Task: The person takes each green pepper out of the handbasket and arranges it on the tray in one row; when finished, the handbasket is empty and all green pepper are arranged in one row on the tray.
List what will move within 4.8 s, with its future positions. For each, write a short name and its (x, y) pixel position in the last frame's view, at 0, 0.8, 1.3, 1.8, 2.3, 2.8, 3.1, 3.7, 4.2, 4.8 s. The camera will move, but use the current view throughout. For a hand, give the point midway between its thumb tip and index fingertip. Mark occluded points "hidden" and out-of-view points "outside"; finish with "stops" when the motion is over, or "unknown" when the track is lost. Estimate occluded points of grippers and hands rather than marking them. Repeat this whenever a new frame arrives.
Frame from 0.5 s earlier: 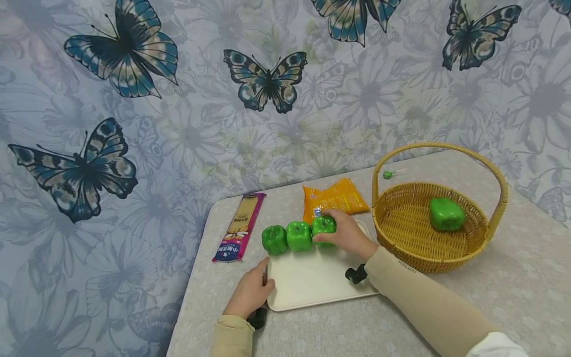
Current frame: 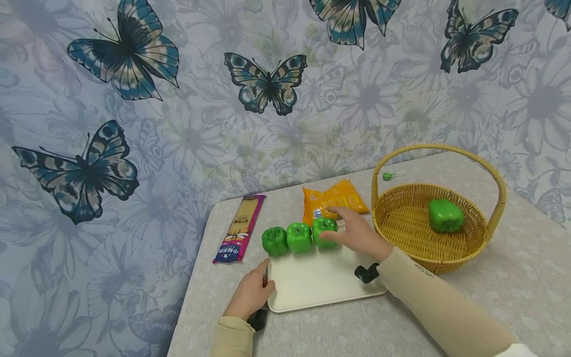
green bell pepper: (446, 215) (442, 222) (429, 218) (426, 218) (422, 214) (418, 214) stops
right hand: (317, 221) (411, 195) (408, 205) (404, 207) (403, 211) (400, 211) (401, 205) (402, 200) (398, 204) (400, 207)

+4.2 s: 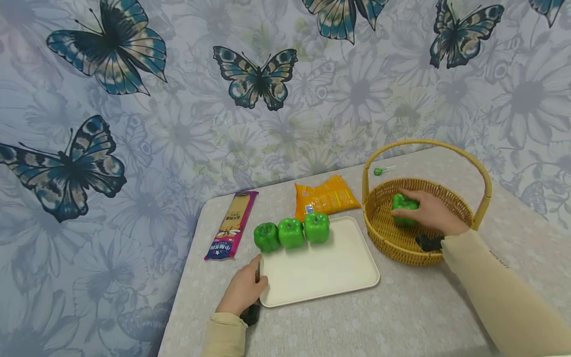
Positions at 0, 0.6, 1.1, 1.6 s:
green bell pepper: (406, 209) (407, 211) (398, 201) hidden

